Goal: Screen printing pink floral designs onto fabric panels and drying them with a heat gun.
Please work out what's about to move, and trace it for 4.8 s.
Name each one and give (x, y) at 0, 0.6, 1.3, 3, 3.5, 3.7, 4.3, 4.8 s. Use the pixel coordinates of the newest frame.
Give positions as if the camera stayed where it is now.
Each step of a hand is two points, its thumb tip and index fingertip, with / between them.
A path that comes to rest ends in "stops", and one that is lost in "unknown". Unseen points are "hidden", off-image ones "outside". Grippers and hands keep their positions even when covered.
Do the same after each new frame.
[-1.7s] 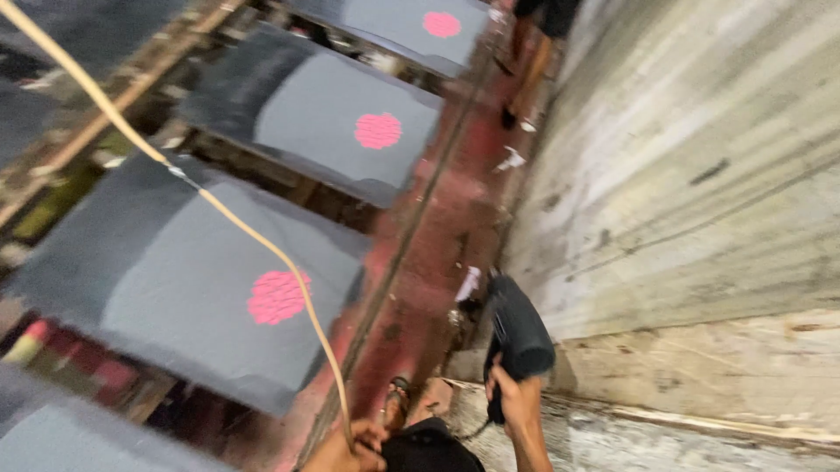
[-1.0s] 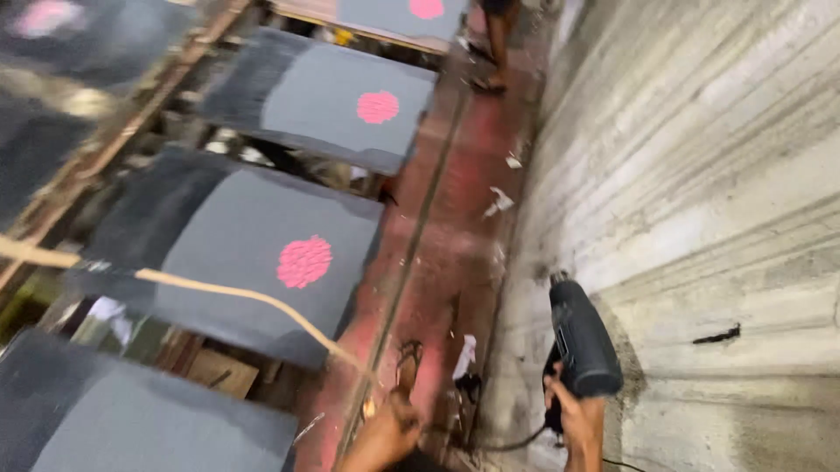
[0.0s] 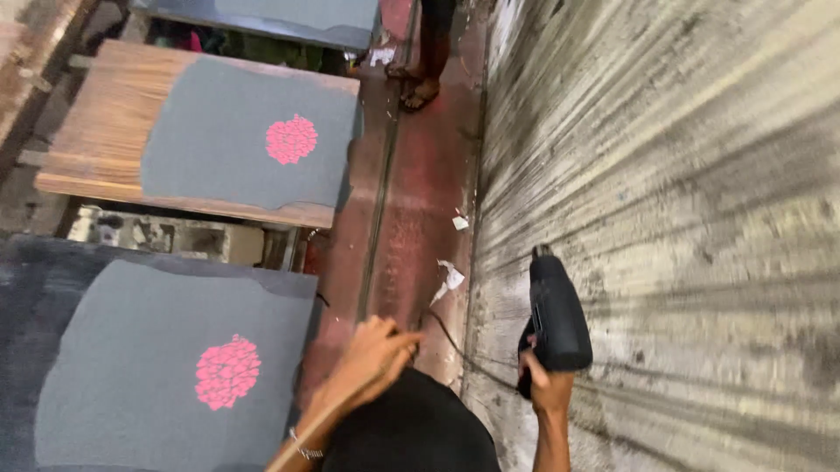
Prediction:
black heat gun: (556, 317) (582, 146) outside outside outside outside outside outside
beige extension cord: (322, 417) (379, 128) outside hidden outside outside outside outside
left hand: (410, 350)/(425, 339) (427, 103)/(438, 103) outside unknown
right hand: (527, 352)/(528, 343) (546, 173)/(546, 179) outside outside outside outside outside outside

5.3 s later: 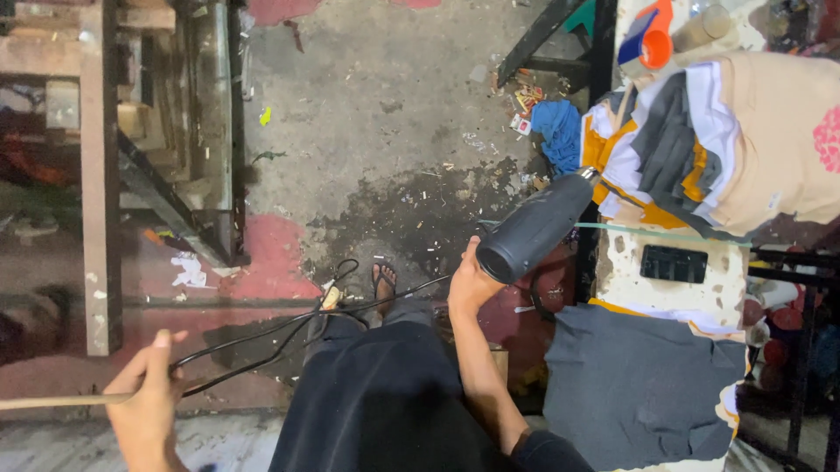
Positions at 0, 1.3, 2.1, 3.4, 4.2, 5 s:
black heat gun: (533, 231) outside outside outside outside outside
beige extension cord: (66, 400) outside outside outside outside outside
left hand: (165, 335)/(181, 333) outside outside outside outside outside
right hand: (477, 240)/(479, 246) (24, 356)/(43, 323) outside outside outside outside

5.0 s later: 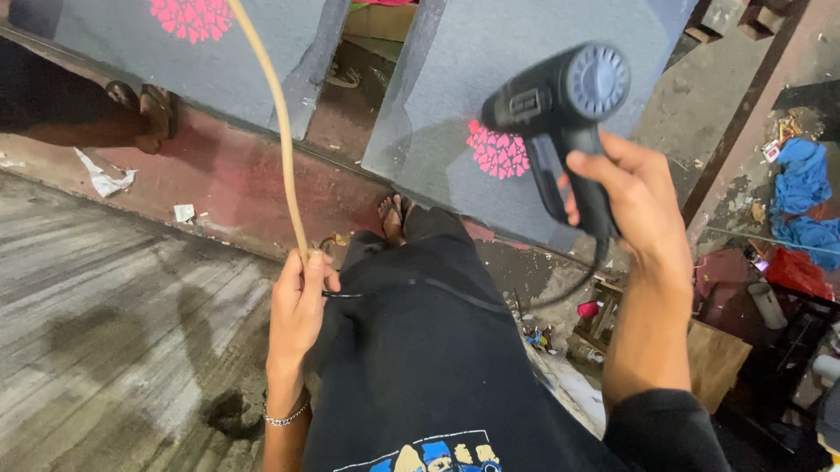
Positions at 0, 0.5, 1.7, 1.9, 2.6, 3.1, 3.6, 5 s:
black heat gun: (562, 105) (603, 97) (603, 151) (592, 102) (542, 156) (553, 97) (363, 2) outside
beige extension cord: (285, 125) (305, 122) (322, 126) (320, 124) (338, 101) (321, 77) (198, 5) outside
left hand: (316, 256)/(330, 268) (335, 256)/(342, 272) (355, 232)/(351, 247) (353, 229)/(350, 242) (365, 204)/(359, 214) (354, 171)/(350, 186) (179, 106)/(191, 142) outside
right hand: (573, 165)/(572, 176) (596, 157)/(593, 162) (607, 209)/(601, 215) (592, 166)/(590, 177) (567, 209)/(578, 222) (570, 161)/(573, 173) (382, 66)/(397, 87) outside

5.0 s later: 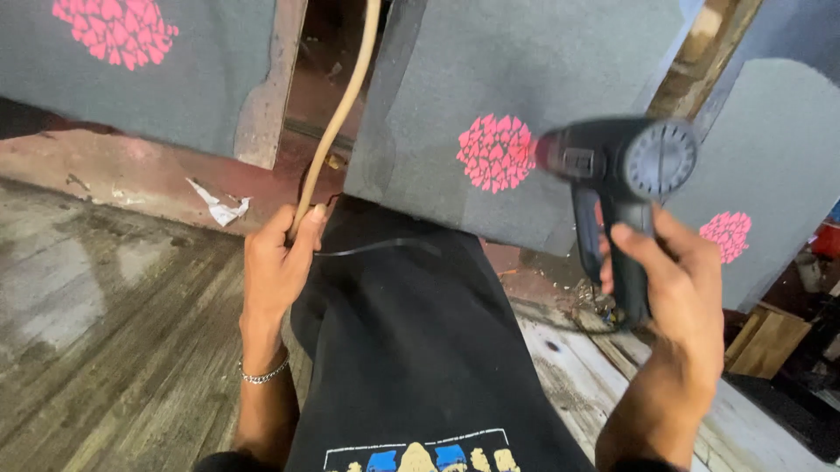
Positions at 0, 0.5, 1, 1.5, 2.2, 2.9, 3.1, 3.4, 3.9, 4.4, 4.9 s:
black heat gun: (619, 163) (604, 143) (544, 191) (561, 138) (568, 220) (582, 234) (615, 192) (616, 212) (626, 160) (561, 142) (439, 63)
beige extension cord: (345, 108) (346, 110) (351, 125) (350, 128) (365, 128) (366, 131) (366, 136) (361, 136) (363, 133) (345, 125) (216, 54)
left hand: (318, 212)/(304, 250) (306, 213)/(313, 240) (316, 221)/(324, 245) (316, 225)/(331, 239) (326, 218)/(330, 245) (336, 218)/(333, 248) (340, 218)/(341, 243) (338, 217)/(333, 249) (337, 213)/(329, 249) (325, 207)/(328, 239) (160, 163)/(163, 205)
right hand: (614, 225)/(602, 222) (598, 214)/(592, 221) (569, 259)/(567, 264) (567, 216)/(569, 227) (593, 279)/(603, 295) (605, 297)/(597, 291) (619, 269)/(617, 273) (627, 284)/(619, 281) (635, 230)/(631, 232) (582, 219)/(592, 229) (455, 149)/(469, 171)

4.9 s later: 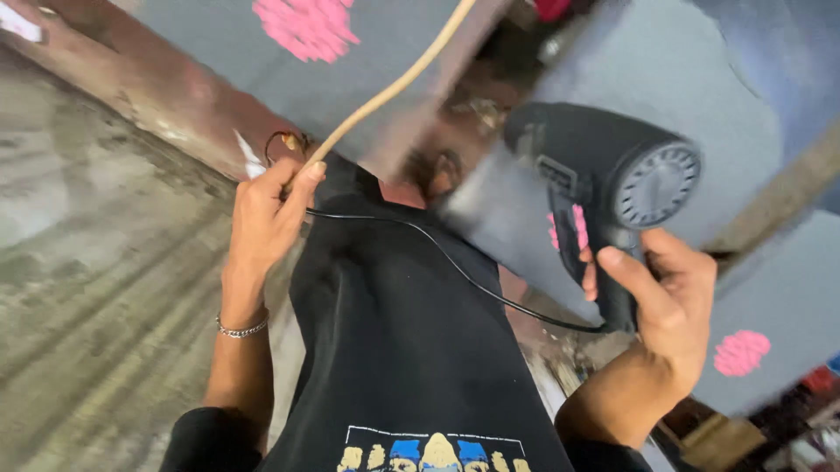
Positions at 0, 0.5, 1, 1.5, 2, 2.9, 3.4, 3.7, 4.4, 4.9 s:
black heat gun: (606, 177) outside outside outside outside outside outside outside outside outside
beige extension cord: (394, 89) outside outside outside outside outside outside outside outside outside
left hand: (314, 167)/(300, 201) outside outside outside outside outside outside outside outside outside
right hand: (598, 250)/(599, 269) outside/(322, 32) outside outside outside outside/(226, 21) (248, 22)/(259, 54) (259, 29)/(268, 61) (296, 38)/(307, 68) outside

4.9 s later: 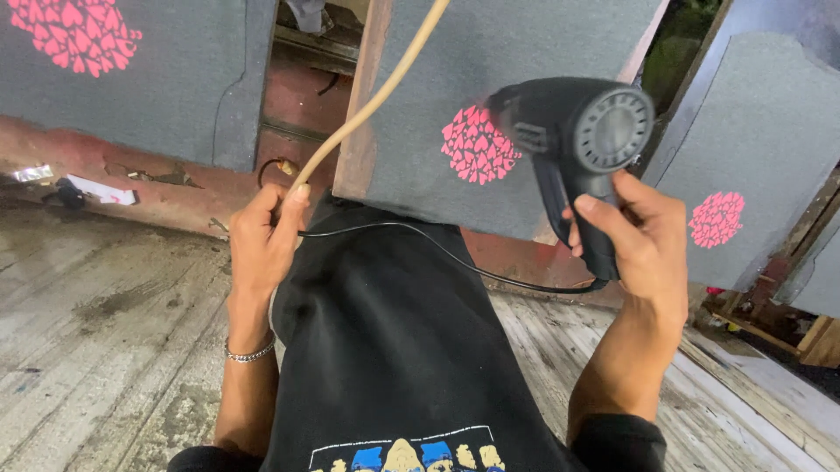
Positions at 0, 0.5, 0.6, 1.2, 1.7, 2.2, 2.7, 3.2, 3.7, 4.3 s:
black heat gun: (575, 134) (594, 125) (619, 142) (750, 227) (716, 262) (734, 219) (750, 228) (743, 235) (756, 216) (745, 219)
beige extension cord: (382, 94) (377, 85) (370, 87) (559, 98) (524, 65) outside outside outside outside outside
left hand: (303, 189)/(295, 227) (302, 179)/(294, 214) (293, 178)/(285, 211) (391, 184)/(378, 213) (427, 174)/(417, 192) (390, 168)/(391, 195) (420, 168)/(415, 200) (428, 171)/(423, 205) (417, 176)/(415, 204) (420, 176)/(418, 209)
right hand: (581, 200)/(587, 219) (597, 203)/(592, 203) (617, 211)/(610, 209) (723, 336)/(730, 281) (702, 320)/(730, 290) (720, 278)/(730, 234) (738, 286)/(750, 241) (733, 294)/(747, 248) (735, 280)/(747, 235) (739, 277)/(740, 235)

